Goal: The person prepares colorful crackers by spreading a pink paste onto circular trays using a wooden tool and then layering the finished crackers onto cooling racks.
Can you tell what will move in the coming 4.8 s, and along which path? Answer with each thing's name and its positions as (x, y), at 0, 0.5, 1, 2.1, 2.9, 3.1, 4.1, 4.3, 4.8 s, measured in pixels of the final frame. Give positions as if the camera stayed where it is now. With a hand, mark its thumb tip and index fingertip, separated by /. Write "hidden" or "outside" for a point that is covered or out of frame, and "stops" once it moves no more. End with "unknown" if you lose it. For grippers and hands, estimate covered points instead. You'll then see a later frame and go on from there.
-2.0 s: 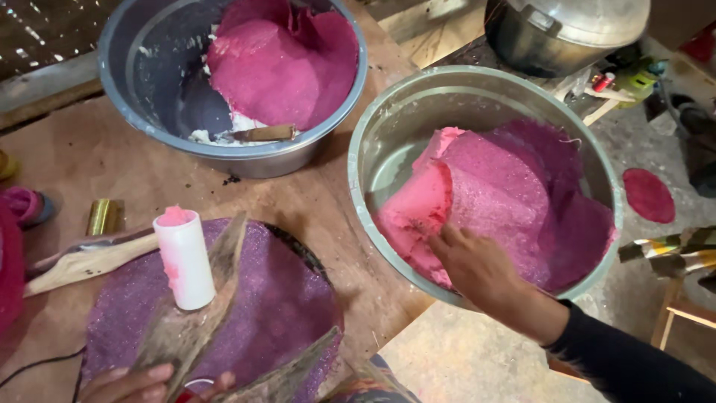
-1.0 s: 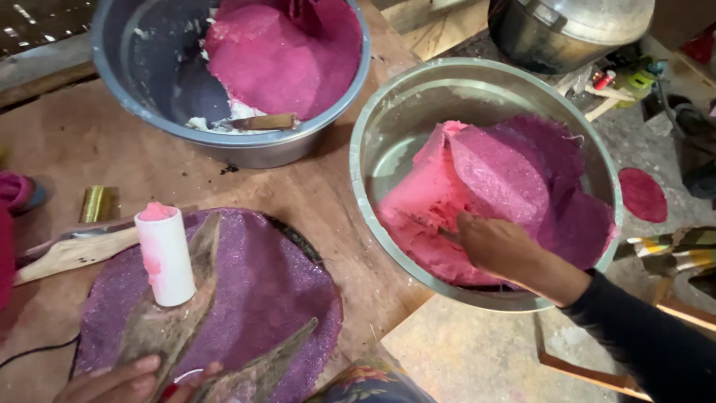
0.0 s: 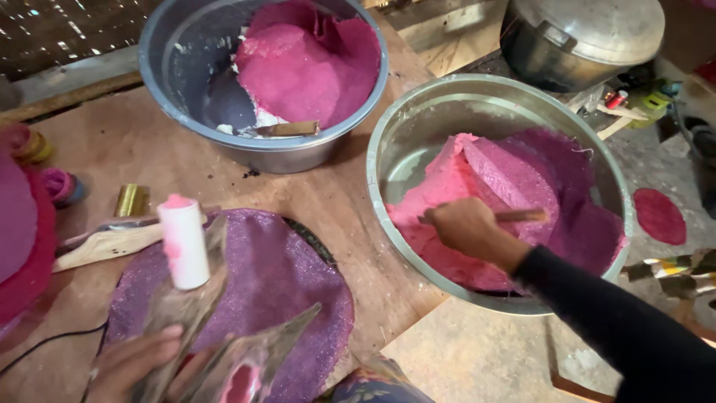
wooden press plunger with white piston: (185, 293) (204, 265) (132, 273) (259, 385) (289, 283) (272, 325) (250, 320) outside (185, 400)
wooden press barrel with red nozzle: (246, 372) (263, 311) (200, 290) outside outside outside (225, 379) outside outside
wooden dough spatula: (487, 217) (442, 326) (327, 367) (463, 299) (463, 299) (463, 299) hidden hidden hidden
left hand: (199, 356)/(167, 344) (271, 288)/(235, 282) (212, 299)/(195, 290) (150, 389)/(121, 360) outside/(167, 386) outside/(193, 400) outside outside outside
right hand: (444, 222)/(436, 223) (430, 303)/(415, 278) (374, 340)/(357, 322) (288, 309)/(254, 339) (284, 361)/(273, 302) (280, 392)/(260, 310) (314, 350)/(312, 353) (288, 332)/(297, 349) (291, 321)/(316, 342)

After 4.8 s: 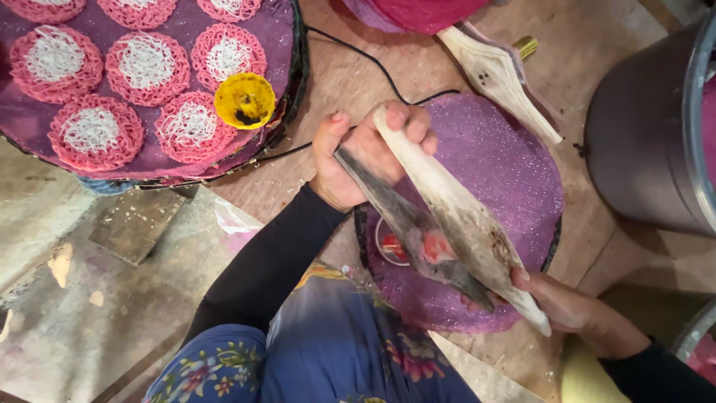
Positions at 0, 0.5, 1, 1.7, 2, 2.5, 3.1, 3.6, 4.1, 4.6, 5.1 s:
wooden press plunger with white piston: (470, 229) (447, 234) (455, 237) (422, 218) (446, 232) (498, 213) (448, 187) (451, 162) (543, 250) (692, 348) (643, 314)
wooden press barrel with red nozzle: (416, 235) (404, 234) (415, 245) (390, 226) (414, 233) (439, 202) (404, 213) (412, 199) (487, 245) (649, 301) (614, 285)
white ring mold: (397, 241) (397, 241) (397, 241) (397, 241) (397, 241) (397, 241) (404, 241) (451, 280) (457, 258) stops
left hand: (336, 117)/(387, 133) (341, 119)/(363, 144) (352, 128)/(368, 152) (320, 109)/(334, 138) (351, 117)/(362, 150) (465, 249)/(474, 204) (445, 225)/(441, 172) (458, 216)/(457, 168) (491, 268)/(484, 238) (389, 181)/(372, 179) (401, 153)/(386, 145)
right hand: (522, 271)/(484, 290) (497, 277)/(470, 269) (504, 278)/(482, 279) (467, 263)/(471, 284) (488, 274)/(495, 294) (538, 292)/(490, 266) (397, 268)/(421, 215) (435, 307)/(488, 258) (521, 342)/(494, 280) (564, 341)/(575, 311) (537, 331)/(554, 316)

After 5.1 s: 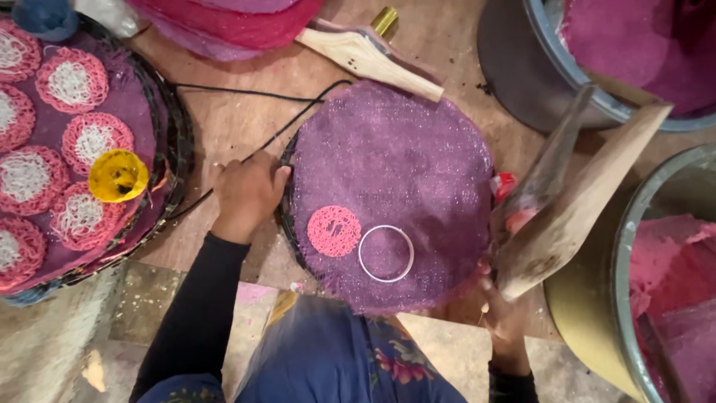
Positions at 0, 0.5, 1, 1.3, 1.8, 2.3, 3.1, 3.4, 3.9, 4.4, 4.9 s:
wooden press plunger with white piston: (565, 224) (585, 238) (514, 221) (437, 221) (404, 234) (403, 235) (378, 227) (461, 222) (387, 188) (369, 184) (359, 175)
wooden press barrel with red nozzle: (531, 207) (541, 222) (467, 217) (389, 236) (370, 239) (376, 242) (356, 240) (428, 231) (349, 217) (338, 216) (336, 209)
white ring mold: (386, 253) (386, 253) (386, 253) (386, 253) (386, 253) (386, 253) (386, 253) (386, 253) (385, 247) (387, 243) (429, 243)
round tray with purple mesh liner: (388, 196) (409, 184) stops
left hand: (287, 166)/(273, 165) (368, 186)/(373, 163) (383, 242)/(366, 161) (254, 96)/(369, 78) (291, 129)/(313, 166) (305, 143)/(318, 172) (279, 138)/(292, 167) (310, 178)/(378, 159) (398, 223)/(393, 182) (386, 217)/(375, 172) (385, 212)/(371, 170)
right hand: (481, 279)/(493, 258) (490, 291)/(507, 269) (467, 305)/(481, 265) (484, 319)/(466, 271) (457, 264)/(443, 281) (456, 269)/(464, 302) (429, 262)/(455, 291) (499, 274)/(491, 301) (380, 269)/(385, 228) (385, 267)/(397, 223) (413, 268)/(454, 210)

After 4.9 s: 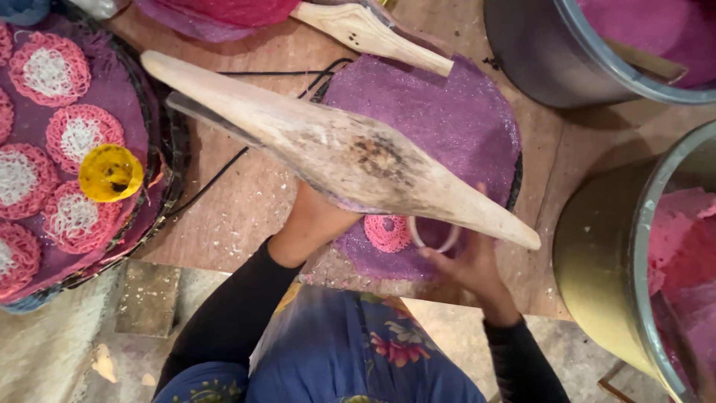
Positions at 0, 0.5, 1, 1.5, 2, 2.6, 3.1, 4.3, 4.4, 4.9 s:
wooden press plunger with white piston: (358, 159) (309, 132) (230, 122) (307, 119) (411, 240) (595, 293) (538, 172) (504, 87) (495, 67) outside
wooden press barrel with red nozzle: (336, 196) (305, 178) (243, 171) (295, 160) (356, 186) (404, 214) (390, 238) (494, 200) (512, 194) (449, 114)
wooden dough spatula: (680, 336) (680, 336) (680, 336) (680, 336) (680, 336) (680, 336) (680, 336) (661, 310) (649, 278) (496, 120)
white ring mold: (433, 227) (369, 191) stops
round tray with purple mesh liner: (414, 166) (414, 168) (425, 214) (429, 184) (416, 173) stops
left hand: (387, 196)/(371, 153) (365, 178)/(332, 131) (295, 158)/(271, 124) (353, 155)/(326, 113) (426, 237)/(438, 210) (362, 234)/(359, 212) (472, 265)/(491, 221) (533, 150)/(534, 120) (522, 156)/(526, 140) (486, 23)/outside
right hand: (417, 253)/(457, 192) (514, 188)/(543, 172) (527, 249)/(523, 231) (461, 291)/(455, 277) (601, 165)/(554, 190) (554, 254)/(608, 230) outside/(681, 148) (646, 312)/(647, 261) (615, 284)/(609, 226) (512, 185)/(541, 145)

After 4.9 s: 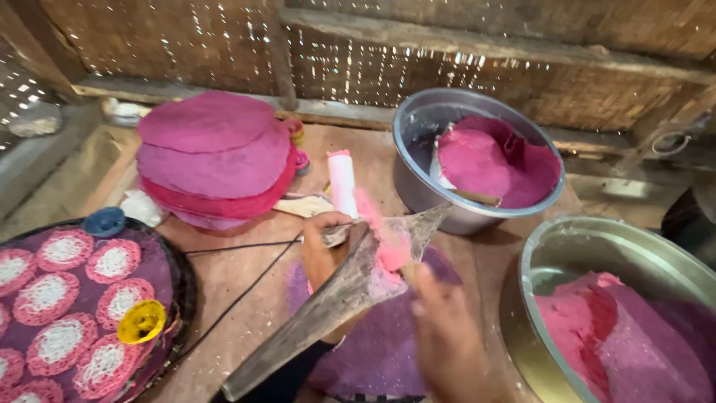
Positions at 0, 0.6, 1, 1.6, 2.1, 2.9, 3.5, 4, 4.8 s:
wooden press plunger with white piston: (341, 224) (293, 202) (298, 205) (276, 179) (400, 359) (447, 323) (391, 294) (329, 324) (331, 338)
wooden press barrel with red nozzle: (369, 274) (333, 243) (349, 264) (315, 223) (318, 266) (348, 339) (338, 324) (308, 352) (312, 362)
wooden dough spatula: (412, 274) (417, 280) (442, 304) (667, 389) outside outside hidden hidden hidden
left hand: (375, 230)/(341, 218) (327, 202)/(294, 197) (351, 221)/(341, 215) (335, 220)/(322, 205) (369, 253)/(358, 241) (365, 381)/(361, 346) (336, 373)/(342, 306) (179, 287)/(229, 279) (217, 298)/(234, 313)
right hand: (432, 315)/(433, 285) (440, 321)/(433, 296) (454, 318)/(442, 295) outside/(658, 398) (448, 347)/(404, 330) (430, 388)/(456, 299) (427, 377)/(403, 333) (395, 328)/(388, 364) (384, 344)/(399, 372)

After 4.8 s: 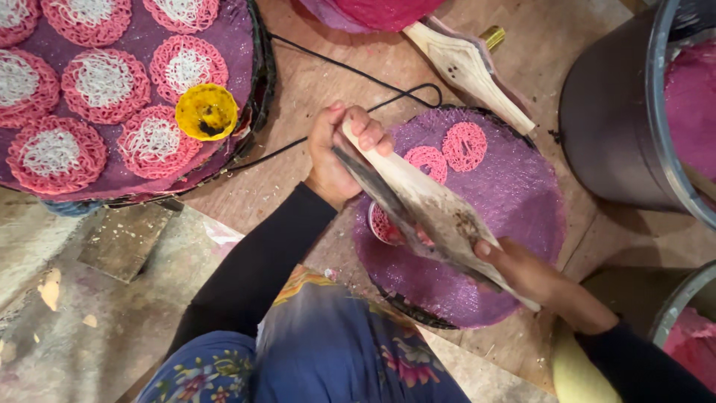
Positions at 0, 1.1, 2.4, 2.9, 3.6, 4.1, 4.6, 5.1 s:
wooden press plunger with white piston: (436, 213) (456, 198) (426, 184) (427, 183) (427, 183) (411, 163) (502, 248) (659, 308)
wooden press barrel with red nozzle: (405, 224) (423, 208) (382, 200) (385, 201) (388, 205) (375, 189) (463, 194) (528, 281)
white ring mold: (393, 221) (393, 221) (393, 221) (393, 221) (415, 230) (451, 265) (479, 285) (479, 285)
left hand: (338, 103)/(352, 133) (348, 84)/(396, 101) (431, 218)/(436, 173) (433, 220)/(439, 177) (434, 216)/(438, 171) (433, 210)/(436, 165) (533, 279)/(551, 248) (493, 281)/(511, 255)
right hand: (482, 244)/(469, 267) (492, 246)/(496, 259) (442, 221)/(440, 195) (432, 239)/(433, 210) (416, 253)/(421, 206) (429, 288)/(476, 240) (686, 279)/(643, 252) (632, 276)/(691, 265)

